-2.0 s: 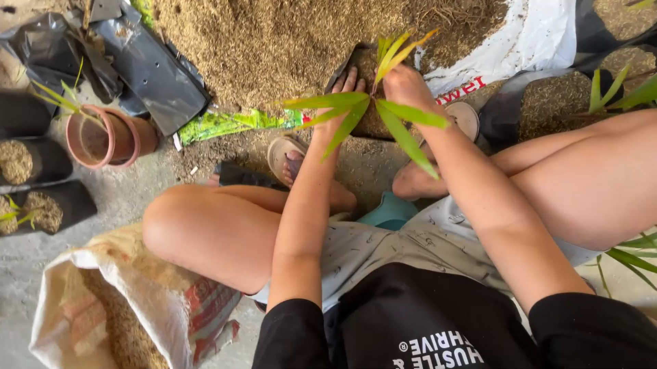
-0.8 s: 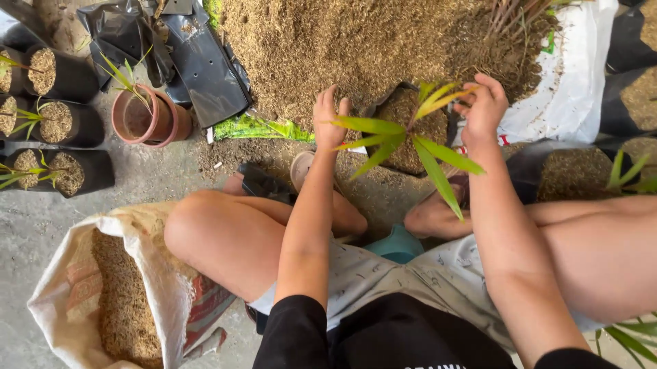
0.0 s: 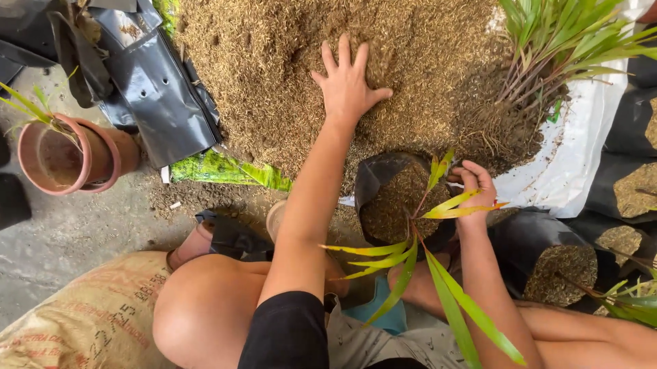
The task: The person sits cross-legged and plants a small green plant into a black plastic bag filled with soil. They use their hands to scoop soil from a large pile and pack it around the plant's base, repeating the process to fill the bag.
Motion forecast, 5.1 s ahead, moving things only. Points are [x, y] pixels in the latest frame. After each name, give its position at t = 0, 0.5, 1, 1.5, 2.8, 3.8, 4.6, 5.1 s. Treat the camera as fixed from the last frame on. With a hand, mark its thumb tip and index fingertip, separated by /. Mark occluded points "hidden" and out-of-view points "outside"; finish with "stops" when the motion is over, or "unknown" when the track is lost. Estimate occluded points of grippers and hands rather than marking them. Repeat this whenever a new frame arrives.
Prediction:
black plastic bag with green seedling: [402, 202] [402, 202] [408, 203] [410, 232] [405, 209] [409, 209] [404, 199] [404, 204]
handful of soil mix: hidden [343, 65] [320, 61] [307, 191] [383, 210] hidden hidden hidden
left hand: [395, 92]/[365, 44] [344, 75]/[358, 59] [340, 50]/[279, 34] [306, 187]/[286, 169] [376, 205]/[377, 198] [393, 210]/[374, 202] [398, 197]/[376, 185] [423, 200]/[425, 189]
right hand: [464, 170]/[464, 163] [465, 167]/[464, 160] [482, 186]/[476, 180] [398, 253]/[404, 235] [410, 213]/[409, 199] [393, 262]/[411, 229] [409, 219]/[414, 202] [410, 207]/[410, 200]

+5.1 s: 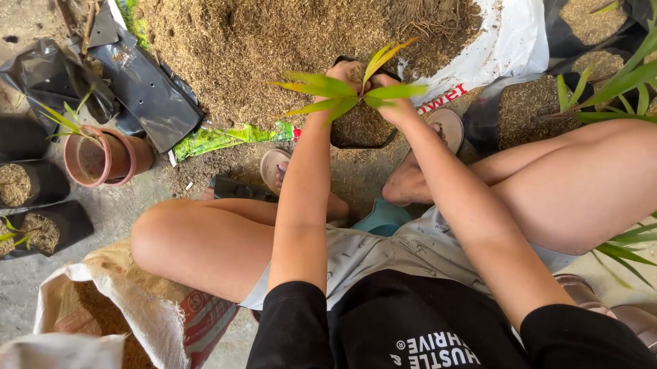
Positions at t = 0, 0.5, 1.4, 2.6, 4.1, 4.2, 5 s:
black plastic bag with green seedling: [362, 103] [356, 101] [355, 92] [360, 86] [363, 95] stops
left hand: [371, 86]/[370, 76] [340, 95]/[338, 92] [351, 97]/[342, 106] [353, 110]/[355, 77] [342, 128]/[345, 123] [341, 128]/[347, 129] [360, 102]/[361, 100]
right hand: [363, 98]/[362, 92] [375, 86]/[369, 73] [358, 91]/[359, 94] [356, 117]/[357, 79] [374, 118]/[365, 107] [367, 125]/[362, 117] [380, 93]/[351, 69]

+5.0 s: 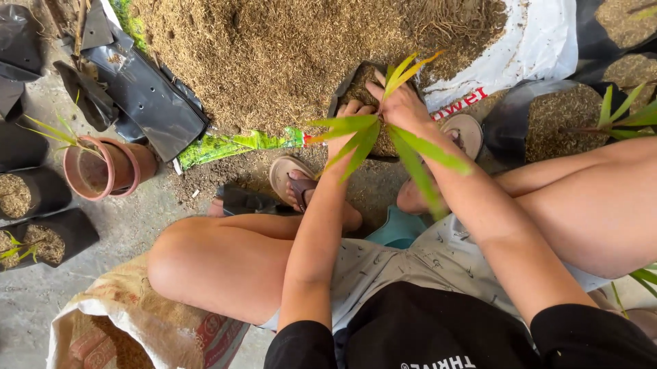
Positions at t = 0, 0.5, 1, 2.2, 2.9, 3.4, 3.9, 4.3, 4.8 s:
left hand: [375, 120]/[376, 118] [368, 118]/[375, 89] [363, 144]/[359, 140] [381, 121]/[375, 93] [363, 135]/[362, 114] [377, 116]/[370, 86] [364, 108]/[373, 96] [370, 129]/[368, 117] [353, 134]/[353, 130]
right hand: [395, 110]/[365, 83] [380, 112]/[368, 82] [378, 120]/[390, 122] [396, 114]/[379, 86] [393, 126]/[388, 114] [391, 113]/[371, 78] [382, 100]/[383, 80] [389, 131]/[383, 131] [394, 130]/[394, 131]

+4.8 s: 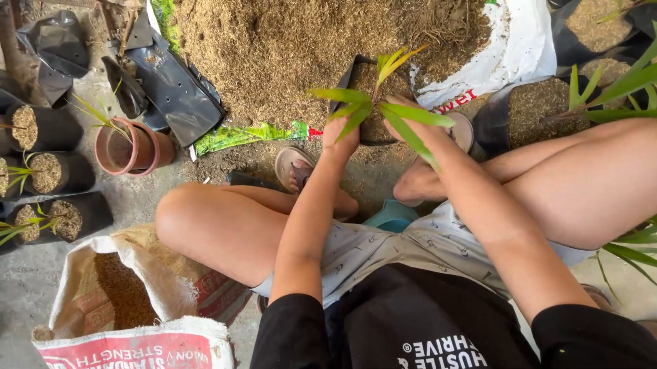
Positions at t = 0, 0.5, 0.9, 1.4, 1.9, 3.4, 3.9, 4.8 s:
left hand: [352, 123]/[352, 121] [360, 113]/[356, 105] [358, 118]/[362, 110] [363, 128]/[367, 119] [370, 131]/[371, 108] [347, 119]/[334, 133] [341, 128]/[335, 139] [369, 103]/[366, 75]
right hand: [388, 117]/[388, 118] [370, 102]/[375, 105] [379, 106]/[385, 113] [377, 110]/[380, 102] [372, 107]/[378, 104] [350, 126]/[353, 127] [343, 125]/[347, 130] [373, 72]/[373, 62]

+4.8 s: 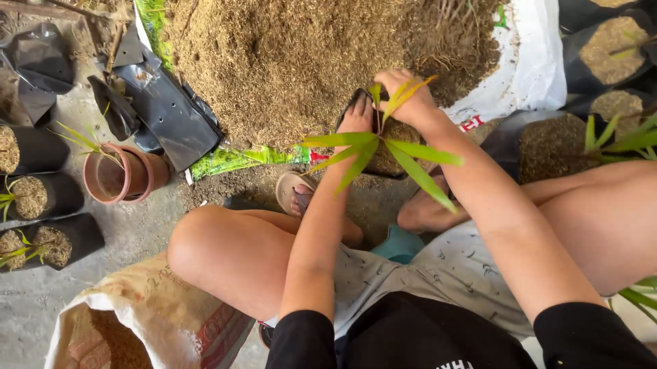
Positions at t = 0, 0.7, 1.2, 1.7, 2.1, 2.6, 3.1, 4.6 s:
left hand: [375, 127]/[373, 98] [361, 159]/[363, 144] [409, 141]/[409, 127] [406, 120]/[395, 97] [398, 150]/[412, 132] [393, 181]/[383, 177] [366, 185]/[367, 186] [368, 89]/[368, 84]
right hand: [381, 100]/[382, 89] [414, 125]/[439, 128] [410, 119]/[421, 129] [401, 94]/[407, 106] [418, 117]/[437, 123] [402, 148]/[406, 156] [360, 160]/[358, 163] [401, 137]/[394, 139]

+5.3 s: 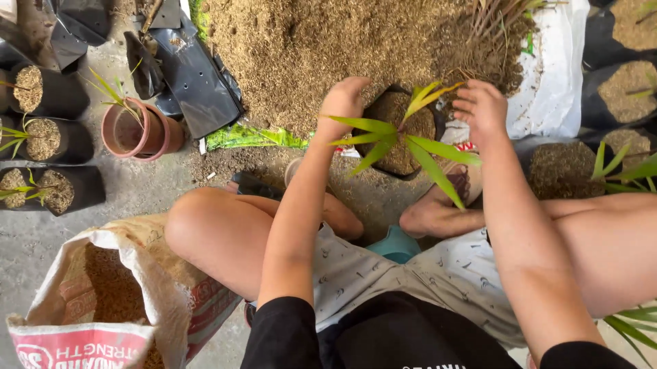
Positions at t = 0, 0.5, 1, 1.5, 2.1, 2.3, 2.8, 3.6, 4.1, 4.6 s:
handful of soil mix: hidden hidden hidden hidden hidden hidden [331, 21] [327, 51] [346, 43] [319, 62]
left hand: [356, 95]/[369, 86] [351, 72]/[301, 62] [395, 11]/outside [369, 44]/[373, 25] [316, 63]/[349, 42] [307, 56]/[345, 46] [334, 40]/[328, 2] [356, 61]/[310, 50] [363, 57]/[347, 23] [341, 71]/[312, 53]
right hand: [469, 91]/[467, 81] [460, 105]/[460, 100] [451, 107]/[449, 100] [445, 98]/[442, 94] [440, 99]/[437, 95] [439, 99]/[437, 95] [445, 100]/[444, 93] [393, 38]/[389, 35] [366, 43]/[370, 47] [433, 10]/outside

